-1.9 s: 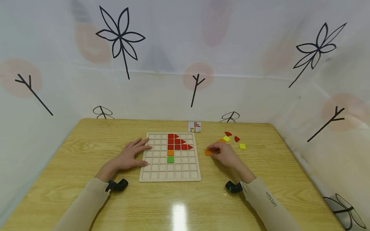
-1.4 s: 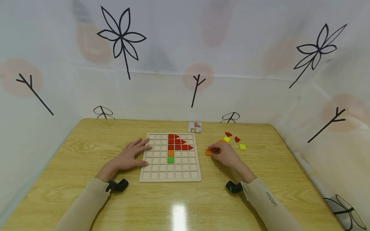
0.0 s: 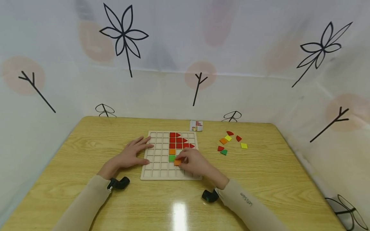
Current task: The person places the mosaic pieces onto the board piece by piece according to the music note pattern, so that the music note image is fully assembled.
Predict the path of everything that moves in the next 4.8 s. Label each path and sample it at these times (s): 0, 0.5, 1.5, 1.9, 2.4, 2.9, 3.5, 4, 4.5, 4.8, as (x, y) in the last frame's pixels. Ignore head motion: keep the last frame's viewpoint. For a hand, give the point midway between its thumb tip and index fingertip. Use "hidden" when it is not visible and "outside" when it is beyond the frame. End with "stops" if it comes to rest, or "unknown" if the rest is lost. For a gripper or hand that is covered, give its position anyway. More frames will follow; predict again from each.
red quarter-circle tile: (220, 148) (220, 148) (220, 148) (220, 148) (220, 148) (220, 148) (220, 148) (215, 147) (201, 151) (189, 159)
right hand: (182, 164) (179, 166) (177, 167) (177, 167) (189, 161) (217, 148) (223, 148) (220, 148) (205, 152) (193, 161)

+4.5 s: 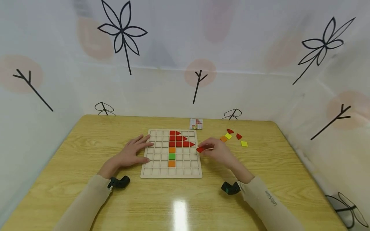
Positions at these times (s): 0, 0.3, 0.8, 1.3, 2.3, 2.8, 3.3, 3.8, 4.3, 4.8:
red quarter-circle tile: (201, 150) (189, 158) (175, 170) (171, 172) stops
right hand: (205, 151) (193, 160) (180, 171) (176, 172) (177, 172) (176, 172) (176, 170) (180, 167) (215, 144) (247, 137)

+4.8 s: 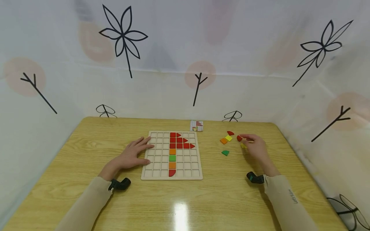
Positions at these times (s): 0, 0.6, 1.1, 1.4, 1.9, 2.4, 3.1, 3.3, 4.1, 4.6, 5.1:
yellow square tile: (244, 146) (245, 145) (245, 146) (244, 146) (232, 146) (208, 152) (183, 161) (176, 162) (165, 169) (165, 172) (165, 173)
right hand: (248, 138) (249, 144) (248, 145) (248, 145) (237, 147) (213, 154) (187, 162) (179, 162) (169, 169) (168, 172) (168, 172)

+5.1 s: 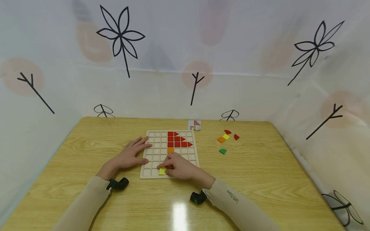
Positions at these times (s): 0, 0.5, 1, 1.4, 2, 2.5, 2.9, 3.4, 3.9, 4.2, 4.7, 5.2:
yellow square tile: (226, 137) (226, 137) (226, 137) (226, 137) (226, 137) (226, 140) (227, 141) (227, 139) (209, 143) (195, 147) (173, 157) (164, 165)
right hand: (166, 170) (166, 170) (168, 167) (190, 153) (235, 138) (232, 140) (232, 141) (232, 139) (213, 144) (198, 149) (177, 160) (168, 166)

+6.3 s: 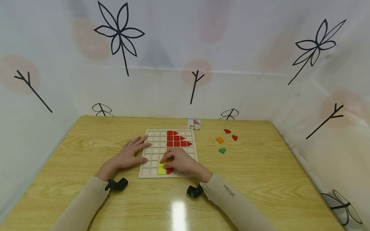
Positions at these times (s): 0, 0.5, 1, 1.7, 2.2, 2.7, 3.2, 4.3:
orange square tile: (220, 140) (220, 140) (219, 140) (219, 139) (219, 141) (219, 141) (209, 140) (156, 162)
right hand: (167, 165) (186, 150) (219, 138) (224, 139) (224, 139) (223, 140) (213, 142) (160, 164)

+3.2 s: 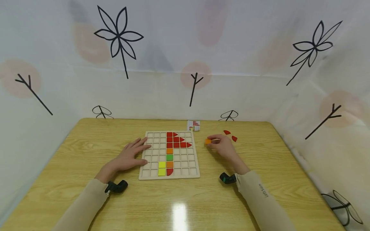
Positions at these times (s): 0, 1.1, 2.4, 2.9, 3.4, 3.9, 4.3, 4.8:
orange square tile: (208, 141) (156, 164) stops
right hand: (213, 143) (159, 166) (158, 167) (160, 164) (188, 150) (224, 146) (226, 149) (227, 152)

